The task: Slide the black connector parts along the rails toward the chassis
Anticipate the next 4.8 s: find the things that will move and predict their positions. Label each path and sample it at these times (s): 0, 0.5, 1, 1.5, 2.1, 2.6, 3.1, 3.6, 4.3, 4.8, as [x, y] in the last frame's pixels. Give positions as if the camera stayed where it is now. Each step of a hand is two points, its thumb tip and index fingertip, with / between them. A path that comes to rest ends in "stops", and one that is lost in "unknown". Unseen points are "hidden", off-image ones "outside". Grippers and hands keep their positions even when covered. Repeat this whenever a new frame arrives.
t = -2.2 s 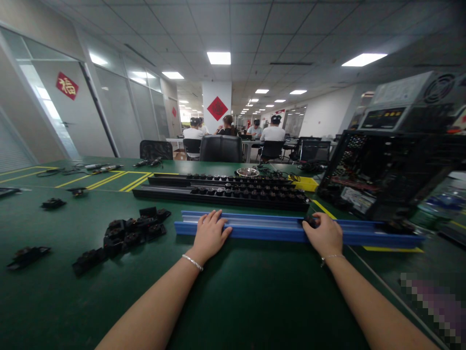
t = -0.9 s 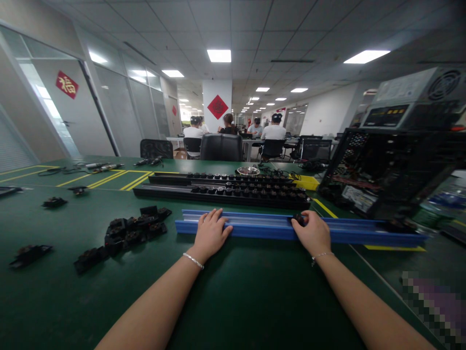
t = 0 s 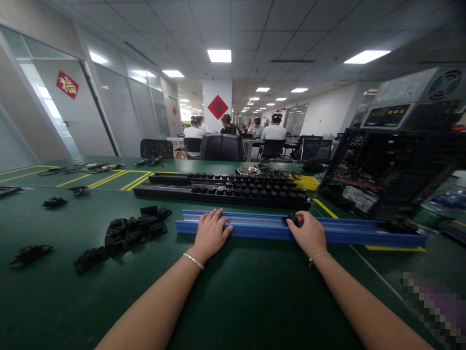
black connector part: [293, 220] [291, 220] [287, 220] [282, 220] [274, 219] [267, 219] [262, 219] [254, 218] [247, 218] [240, 217]
left hand: [231, 226]/[229, 221] [231, 226]/[229, 221] [231, 226]/[229, 221] [231, 226]/[229, 221] [231, 227]/[229, 221] [232, 226]/[229, 221] [231, 226]/[229, 220] [231, 227]/[229, 214] [238, 233]/[241, 214] [246, 239]/[250, 217]
right hand: [289, 219]/[295, 216] [288, 219]/[293, 217] [284, 220]/[289, 218] [282, 221]/[285, 219] [276, 224]/[279, 219] [270, 229]/[271, 219] [267, 231]/[267, 218] [259, 238]/[259, 217] [255, 241]/[252, 218] [258, 237]/[248, 220]

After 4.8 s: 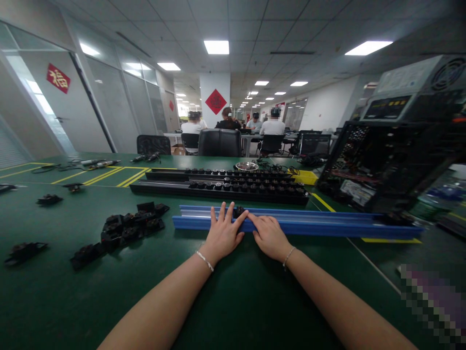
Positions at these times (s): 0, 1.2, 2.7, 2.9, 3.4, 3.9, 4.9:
black connector part: [238, 212] [233, 212] [211, 211] [209, 211] [208, 211] [205, 211] [193, 209]
left hand: [243, 233]/[248, 212] [239, 231]/[241, 215] [227, 229]/[216, 211] [226, 228]/[214, 211] [225, 230]/[214, 211] [222, 229]/[210, 211] [210, 226]/[198, 210]
right hand: [256, 231]/[246, 215] [259, 232]/[250, 217] [263, 231]/[255, 219] stops

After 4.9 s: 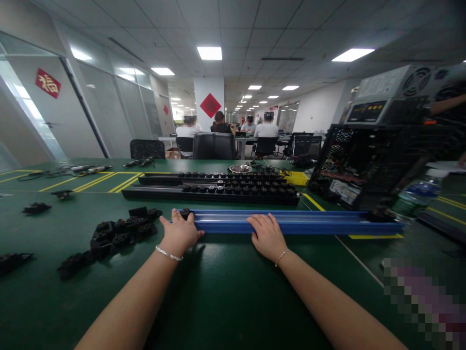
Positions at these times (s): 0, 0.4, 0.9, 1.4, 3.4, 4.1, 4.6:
black connector part: [185, 213] [177, 213] [172, 213] [172, 213] [156, 212] hidden hidden
left hand: [202, 229]/[190, 214] [195, 226]/[183, 214] [189, 222]/[179, 214] [189, 224]/[178, 214] [164, 210]/[156, 209] [167, 206]/[164, 201] [215, 219]/[214, 210]
right hand: [255, 232]/[247, 221] [254, 232]/[246, 221] [254, 232]/[247, 221] [254, 232]/[247, 221] [255, 231]/[249, 221] [269, 216]/[266, 212] [352, 217]/[374, 213]

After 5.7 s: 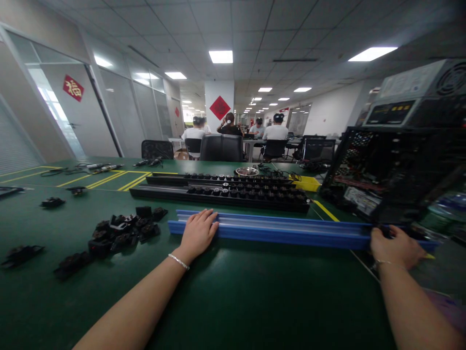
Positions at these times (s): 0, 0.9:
black connector part: [386, 232] [368, 229]
right hand: [375, 227]/[388, 226] [356, 224]/[367, 225]

